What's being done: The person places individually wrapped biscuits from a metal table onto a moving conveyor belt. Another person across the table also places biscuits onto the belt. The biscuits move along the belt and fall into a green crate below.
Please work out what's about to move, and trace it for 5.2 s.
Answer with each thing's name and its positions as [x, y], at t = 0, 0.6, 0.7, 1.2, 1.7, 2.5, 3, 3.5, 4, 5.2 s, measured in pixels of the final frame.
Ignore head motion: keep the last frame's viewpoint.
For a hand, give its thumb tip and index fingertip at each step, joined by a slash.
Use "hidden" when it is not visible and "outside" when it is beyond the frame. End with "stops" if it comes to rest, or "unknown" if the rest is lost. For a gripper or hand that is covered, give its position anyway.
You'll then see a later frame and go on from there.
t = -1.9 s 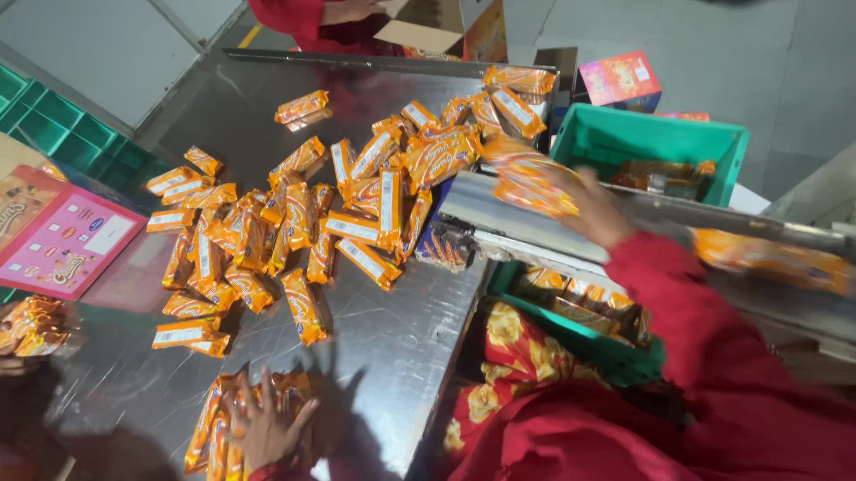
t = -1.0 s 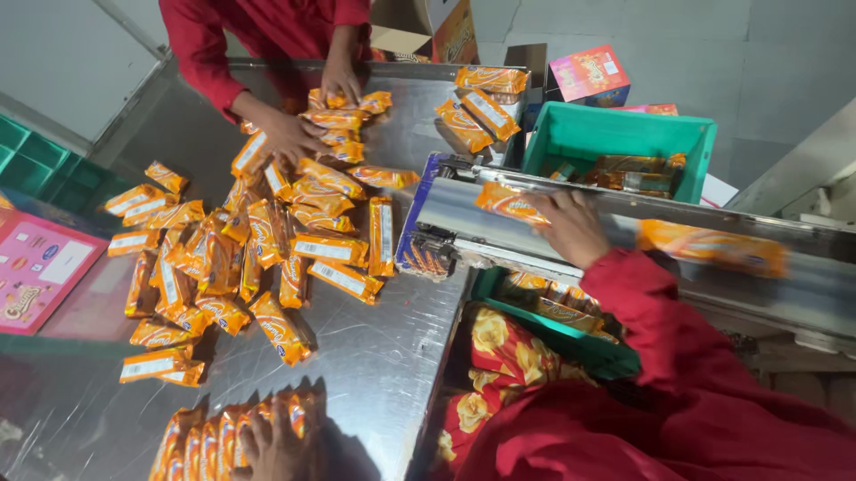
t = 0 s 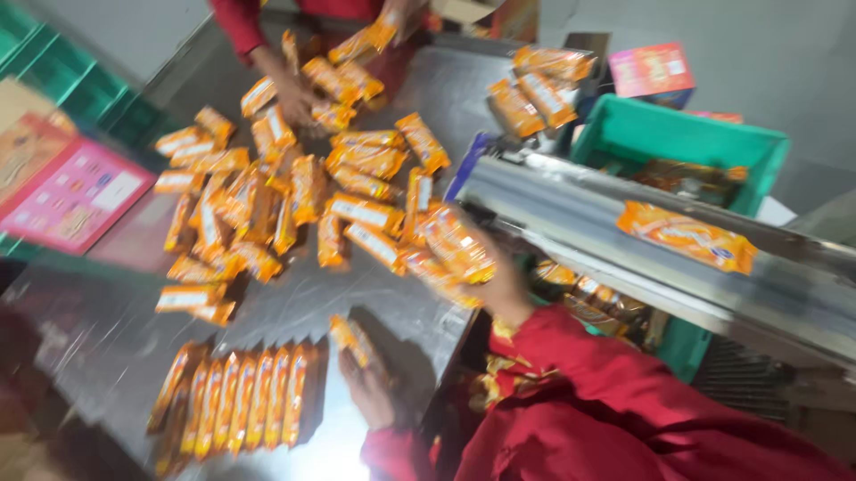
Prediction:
bunch of orange biscuit packs: [451, 254] [321, 383] [319, 380] [272, 388] [272, 388] [272, 388] [272, 388] hidden hidden hidden
orange biscuit pack: [354, 343] [293, 383] [283, 380] hidden hidden hidden hidden hidden hidden hidden
orange biscuit pack: hidden [337, 303] [337, 303] [346, 286] [366, 330] [320, 369] hidden hidden hidden hidden
bunch of orange biscuit packs: hidden [585, 206] [538, 196] [586, 185] [429, 266] [357, 362] [304, 368] [200, 414] stops
bunch of orange biscuit packs: hidden hidden hidden hidden hidden [575, 191] [666, 207] [411, 318] [347, 356] [280, 395]
bunch of orange biscuit packs: hidden hidden hidden hidden hidden hidden hidden hidden [501, 159] [390, 324]
left hand: [366, 366]/[344, 349] [363, 398]/[321, 370] [352, 394]/[309, 368] [362, 299]/[339, 267] [386, 342]/[351, 328] [387, 379]/[346, 342] [322, 387]/[275, 349] [429, 324]/[384, 300] [384, 368]/[344, 336] [396, 349]/[372, 324]
right hand: [461, 289]/[478, 231] [484, 290]/[480, 253] [535, 236]/[528, 199] [602, 231]/[600, 188] [445, 304]/[460, 240] [600, 225]/[599, 182] [668, 254]/[682, 191] [431, 404]/[421, 370] [529, 195]/[515, 165] [447, 369]/[434, 340]

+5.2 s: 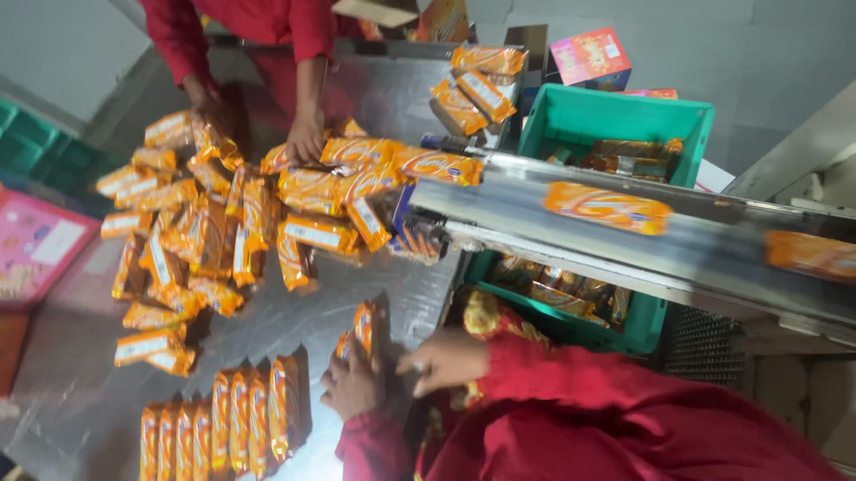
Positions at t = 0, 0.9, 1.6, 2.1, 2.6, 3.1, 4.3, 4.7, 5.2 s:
bunch of orange biscuit packs: [358, 334] [298, 382] [227, 435] [227, 435] [227, 435] [227, 435] [227, 435] [227, 435] hidden
bunch of orange biscuit packs: hidden [582, 166] [360, 341] [310, 385] [257, 419] stops
bunch of orange biscuit packs: hidden hidden [444, 177] [442, 183] [404, 250] [340, 360] [329, 365] [314, 377] [281, 401]
bunch of orange biscuit packs: hidden hidden hidden hidden hidden hidden [427, 162] [492, 165] [379, 312]
left hand: [377, 358]/[350, 337] [317, 398]/[287, 379] [390, 353]/[352, 324] [344, 402]/[307, 375] [372, 346]/[331, 325] [372, 368]/[353, 341] [393, 378]/[370, 345] [378, 391]/[356, 359] [381, 391]/[348, 359]
right hand: [427, 371]/[412, 345] [595, 224]/[600, 160] [451, 229]/[447, 183] [500, 213]/[476, 179] [425, 285]/[433, 219] [510, 251]/[500, 222] [453, 201]/[445, 179] [518, 208]/[501, 165] [407, 324]/[416, 264]

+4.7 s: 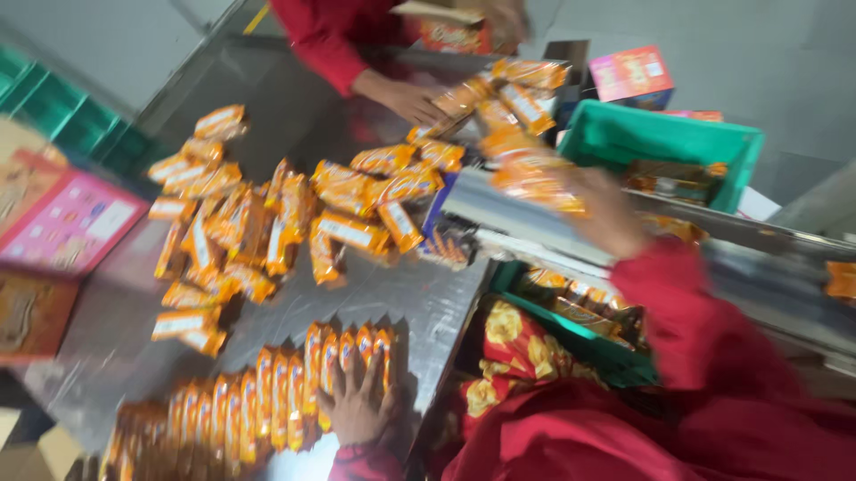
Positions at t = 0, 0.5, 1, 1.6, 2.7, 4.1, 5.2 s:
bunch of orange biscuit packs: [341, 363] [309, 383] [293, 381] stops
bunch of orange biscuit packs: [535, 174] [408, 307] [381, 331] [372, 334] [330, 370] stops
bunch of orange biscuit packs: hidden hidden [541, 219] [554, 177] [389, 316] [371, 322] [304, 367]
bunch of orange biscuit packs: hidden hidden hidden hidden [543, 198] [565, 215] [404, 320]
left hand: [396, 385]/[378, 351] [399, 385]/[370, 350] [424, 357]/[412, 324] [407, 374]/[397, 341] [445, 375]/[430, 332] [428, 378]/[425, 342] [425, 370]/[420, 334]
right hand: [553, 218]/[541, 174] [431, 323]/[445, 264] [499, 265]/[500, 238] [579, 227]/[579, 177] [534, 233]/[538, 190] [573, 243]/[579, 193] [451, 209]/[439, 184]

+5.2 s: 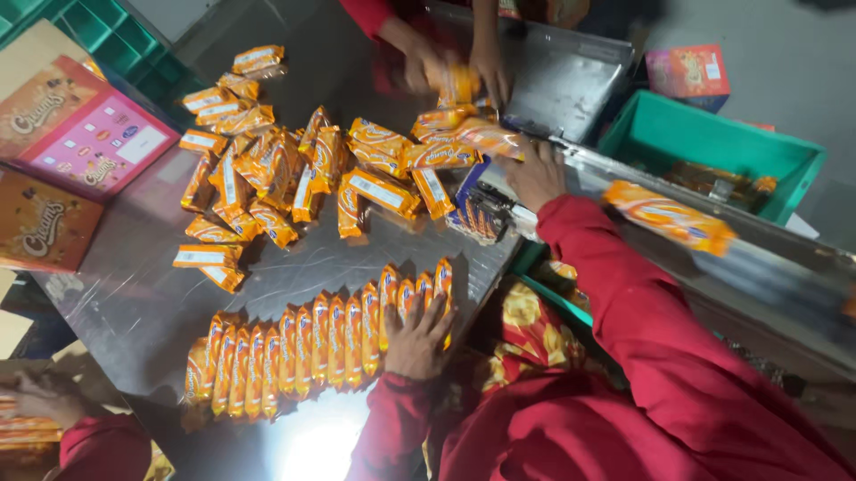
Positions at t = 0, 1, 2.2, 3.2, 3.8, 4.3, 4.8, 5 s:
bunch of orange biscuit packs: [428, 290] [350, 339] [350, 339] hidden hidden hidden hidden hidden
bunch of orange biscuit packs: hidden [625, 181] [431, 267] [365, 317] [362, 329] stops
bunch of orange biscuit packs: hidden hidden hidden [580, 143] [456, 252] [423, 293] [419, 286] [411, 289]
bunch of orange biscuit packs: hidden hidden hidden hidden hidden [689, 206] [637, 174] [506, 227]
left hand: [453, 343]/[453, 307] [477, 283]/[468, 245] [424, 315]/[397, 293] [383, 357]/[360, 322] [476, 340]/[433, 304] [476, 353]/[450, 305] [471, 337]/[447, 300] [466, 337]/[440, 296]
right hand: [501, 183]/[493, 155] [638, 219]/[643, 174] [451, 274]/[477, 222] [596, 196]/[588, 155] [471, 278]/[496, 225] [594, 251]/[595, 210] [648, 235]/[655, 186] [503, 265]/[525, 218]

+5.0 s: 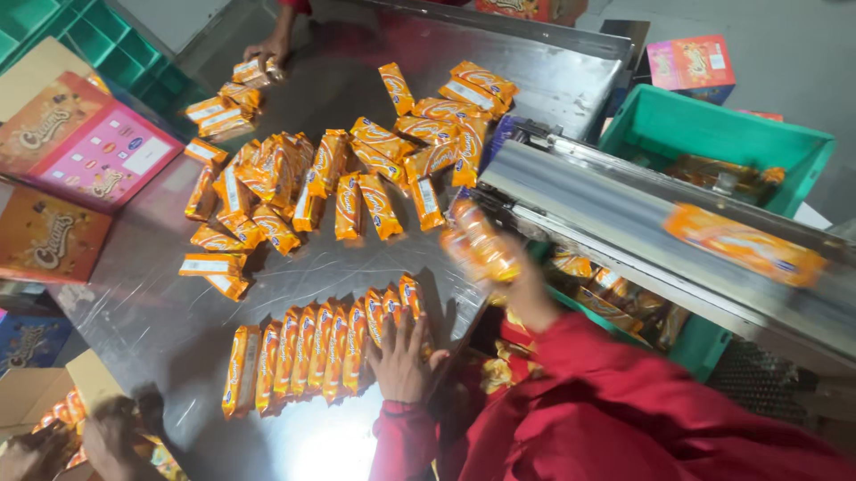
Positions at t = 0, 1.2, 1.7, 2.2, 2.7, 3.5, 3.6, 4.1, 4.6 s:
bunch of orange biscuit packs: [391, 310] [294, 362] hidden hidden hidden hidden hidden hidden hidden
bunch of orange biscuit packs: [479, 243] [348, 333] [334, 326] [321, 347] hidden hidden hidden hidden hidden
bunch of orange biscuit packs: hidden [568, 157] [394, 312] [375, 321] [335, 329] [289, 370] stops
bunch of orange biscuit packs: hidden hidden hidden [622, 181] [396, 296] [361, 318] [359, 323] [351, 321] [327, 335]
bunch of orange biscuit packs: hidden hidden hidden hidden hidden [460, 148] [444, 153] [401, 305] [391, 307]
bunch of orange biscuit packs: hidden hidden hidden hidden hidden hidden hidden [612, 206] [561, 185]
left hand: [449, 356]/[421, 316] [380, 378]/[363, 342] [398, 366]/[358, 319] [407, 360]/[388, 327] [411, 360]/[379, 313] [410, 362]/[393, 335] [410, 363]/[386, 336] [431, 351]/[402, 294] [423, 349]/[405, 314]
right hand: [479, 280]/[498, 232] [579, 221]/[580, 166] [408, 353]/[422, 314] [635, 228]/[634, 187] [396, 313]/[411, 268] [493, 183]/[478, 152] [473, 200]/[468, 164] [494, 257]/[495, 224] [574, 231]/[570, 188]

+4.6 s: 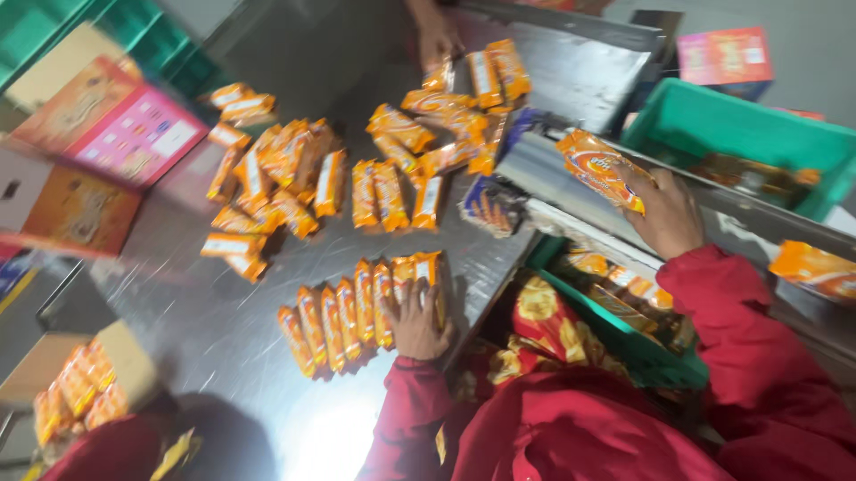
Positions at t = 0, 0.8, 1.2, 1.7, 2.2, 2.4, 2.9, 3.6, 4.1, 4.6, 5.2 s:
bunch of orange biscuit packs: [417, 281] [396, 287] [387, 290] [379, 295] hidden hidden hidden hidden hidden hidden hidden
bunch of orange biscuit packs: [605, 170] [429, 285] [429, 285] [429, 285] hidden hidden hidden hidden hidden hidden hidden
bunch of orange biscuit packs: hidden [666, 170] [652, 171] [455, 273] [392, 336] [376, 339] [388, 323] stops
bunch of orange biscuit packs: hidden hidden hidden hidden hidden hidden [618, 141] [576, 130] [541, 157] [428, 299] [426, 311]
left hand: [447, 324]/[431, 288] [411, 329]/[402, 306] [393, 322]/[383, 300] [321, 309]/[264, 316] [282, 316]/[237, 312] [272, 304]/[223, 291] [484, 333]/[468, 299] [470, 324]/[459, 300] [462, 308]/[448, 288] [456, 326]/[426, 300] [459, 353]/[426, 309]
right hand: [615, 219]/[617, 172] [618, 199]/[621, 164] [645, 195]/[646, 141] [464, 284]/[482, 259] [394, 354]/[400, 318] [402, 357]/[399, 326] [634, 187]/[630, 150] [616, 174]/[610, 137] [540, 185]/[561, 139] [531, 282]/[528, 256] [616, 223]/[630, 170]

